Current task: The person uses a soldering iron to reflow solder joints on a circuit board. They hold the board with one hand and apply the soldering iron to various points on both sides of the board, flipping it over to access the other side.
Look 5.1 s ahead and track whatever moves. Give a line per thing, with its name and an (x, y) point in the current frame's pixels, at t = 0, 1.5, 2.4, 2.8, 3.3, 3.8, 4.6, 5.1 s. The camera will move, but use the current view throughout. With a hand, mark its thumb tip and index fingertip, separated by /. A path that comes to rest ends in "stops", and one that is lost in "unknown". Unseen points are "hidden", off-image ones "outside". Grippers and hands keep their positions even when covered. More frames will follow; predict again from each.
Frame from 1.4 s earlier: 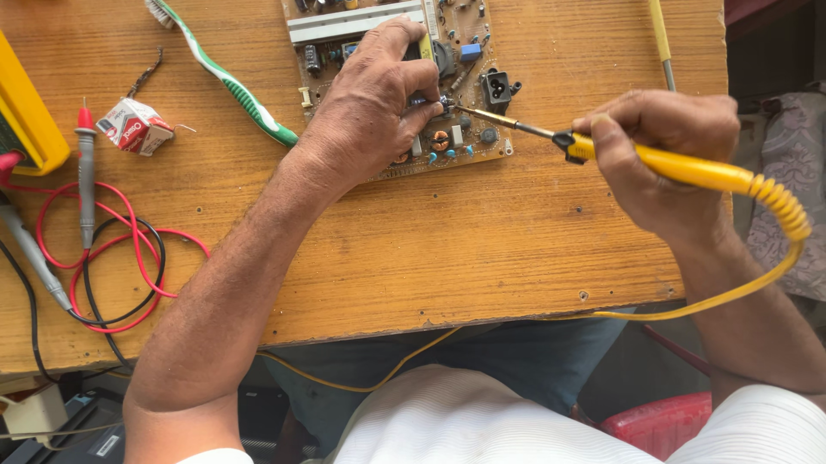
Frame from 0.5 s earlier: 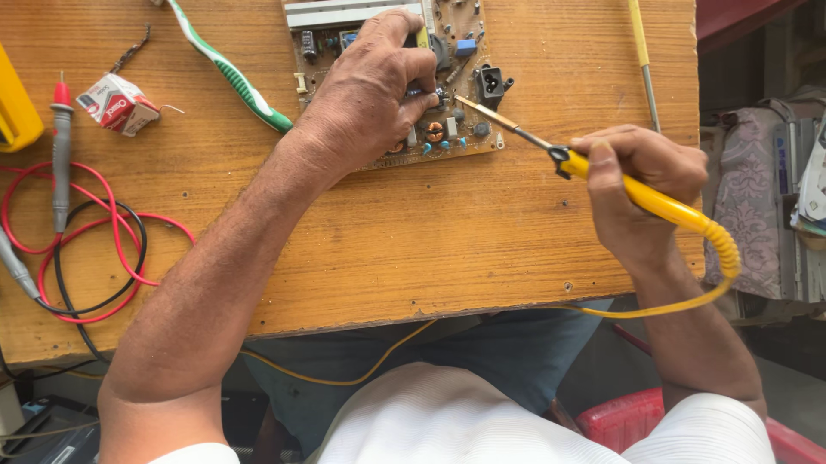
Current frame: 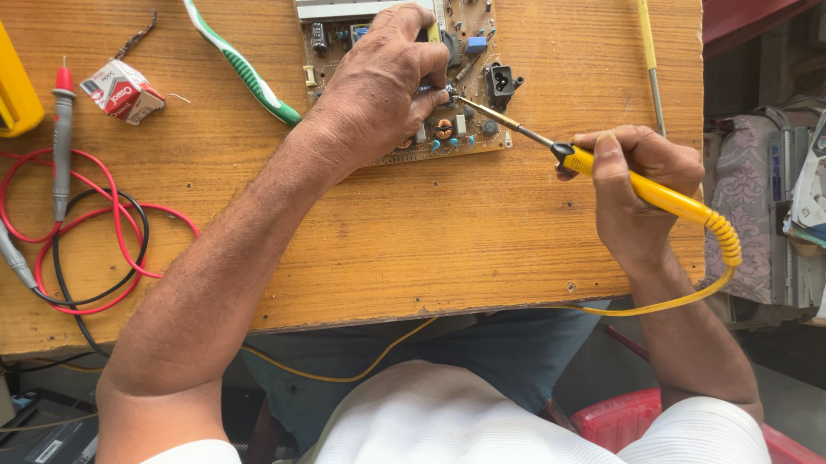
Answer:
yellow soldering iron: (627, 182) (596, 208) (646, 157) (643, 166) (623, 171) (599, 182) (589, 189) (593, 187)
left hand: (445, 99)/(432, 93) (469, 79)/(459, 76) (468, 86)/(458, 79) (461, 92)/(447, 86) (456, 94)/(443, 88) (455, 93)/(442, 87) (457, 93)/(444, 82) (449, 98)/(436, 88)
right hand: (606, 138)/(582, 146) (579, 155)/(560, 161) (593, 155)/(594, 132) (597, 146)/(594, 127) (575, 153)/(570, 132) (543, 165)/(535, 144) (536, 174)/(526, 154) (540, 174)/(529, 153)

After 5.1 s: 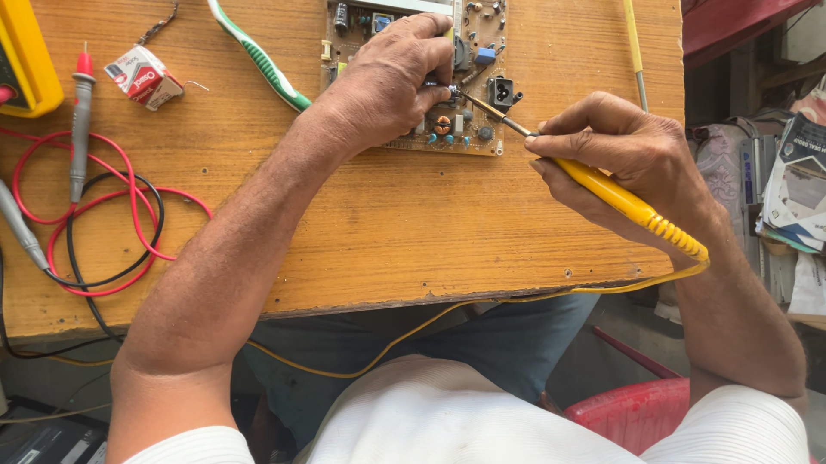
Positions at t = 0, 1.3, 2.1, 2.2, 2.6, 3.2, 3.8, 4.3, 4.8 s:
yellow soldering iron: (589, 178) outside (574, 85) (559, 91) (536, 98) (587, 88) (645, 73) (634, 77) (629, 78)
small red and white solder wire box: (145, 79) (145, 79) (438, 78) (455, 75) (473, 82) hidden hidden hidden hidden
left hand: (449, 97)/(437, 88) (356, 20)/outside (450, 83)/(437, 74) (474, 78)/(464, 64) (489, 85)/(482, 66) (431, 76)/(440, 69) (427, 54)/(442, 56) (430, 61)/(444, 60) (424, 61)/(442, 61)
right hand: (538, 167)/(529, 147) (661, 10)/(658, 8) (540, 61)/(539, 42) (515, 70)/(520, 49) (492, 85)/(498, 71) (549, 52)/(556, 32) (649, 33)/(628, 62) (636, 37)/(618, 64) (628, 45)/(622, 58)

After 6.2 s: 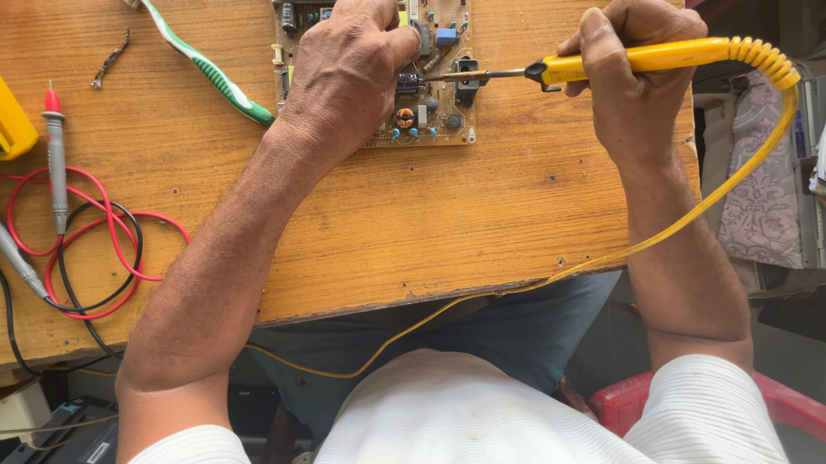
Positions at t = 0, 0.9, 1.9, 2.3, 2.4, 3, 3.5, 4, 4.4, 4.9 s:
yellow soldering iron: (617, 62) (596, 111) (554, 158) (561, 151) (561, 151) (559, 154) (592, 142) (597, 122) (595, 118) (604, 111)
left hand: (394, 51)/(411, 48) (395, 63)/(401, 56) (383, 69)/(391, 61) (388, 65)/(390, 59) (389, 66)/(391, 59) (388, 65)/(390, 60) (388, 65)/(396, 58) (392, 67)/(410, 56) (400, 64)/(411, 62) (400, 62)/(416, 59)
right hand: (594, 20)/(580, 48) (537, 93)/(544, 93) (495, 149)/(500, 135) (500, 142)/(507, 125) (499, 142)/(505, 127) (499, 146)/(502, 130) (536, 111)/(539, 108) (551, 92)/(553, 99) (550, 87)/(551, 95) (561, 79)/(558, 91)

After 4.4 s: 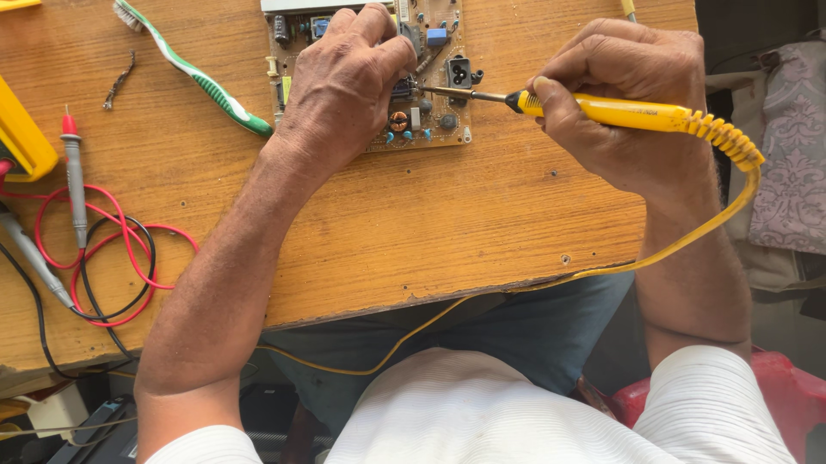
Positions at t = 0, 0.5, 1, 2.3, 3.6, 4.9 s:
yellow soldering iron: (596, 110) (606, 102) (606, 101) (559, 183) (603, 137) (600, 153)
brown circuit board: (368, 53) (371, 55) (374, 55) (386, 58) stops
left hand: (400, 65)/(410, 63) (400, 63)/(415, 59) (400, 58)/(413, 60) (417, 63)/(419, 57) (413, 69)/(426, 56) (409, 72)/(424, 60)
right hand: (548, 81)/(550, 89) (559, 71)/(557, 84) (563, 69)/(556, 83) (504, 171)/(508, 155) (555, 111)/(549, 104) (570, 122)/(562, 129)

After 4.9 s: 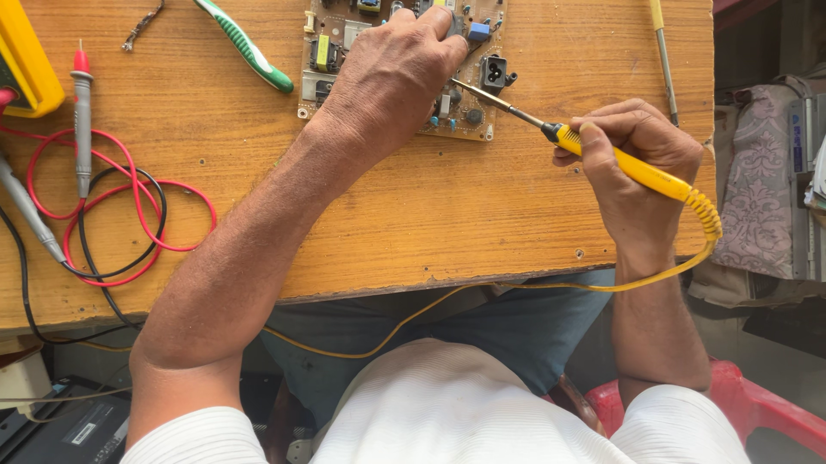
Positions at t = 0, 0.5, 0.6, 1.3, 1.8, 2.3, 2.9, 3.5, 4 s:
yellow soldering iron: (612, 157) (605, 168) (605, 167) (607, 172) (604, 165) (599, 171) (610, 175) (634, 176) (618, 167)
left hand: (431, 60)/(447, 50) (433, 60)/(449, 47) (432, 57)/(446, 46) (429, 69)/(409, 55) (430, 62)/(417, 47) (434, 64)/(422, 63) (447, 55)/(435, 49) stops
right hand: (586, 125)/(578, 131) (564, 144)/(566, 137) (563, 142)/(565, 134) (570, 141)/(570, 136) (573, 139)/(568, 137) (569, 138)/(567, 140) (586, 134)/(580, 139) (586, 163)/(599, 147) (570, 155)/(579, 141)

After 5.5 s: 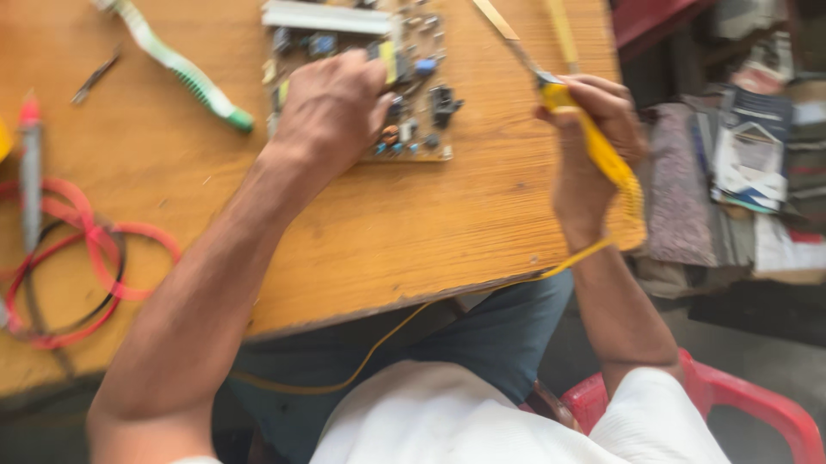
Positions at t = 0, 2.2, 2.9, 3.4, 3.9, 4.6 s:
yellow soldering iron: (587, 133) hidden (503, 80) (495, 87) (491, 88) (513, 80)
brown circuit board: (359, 77) (374, 102) (373, 97) (373, 94) (372, 92) (385, 85)
left hand: (391, 98)/(373, 88) (302, 67)/(295, 74) (265, 60)/(260, 63) (297, 56)/(262, 48) (294, 56)/(272, 58) (298, 48)/(277, 56)

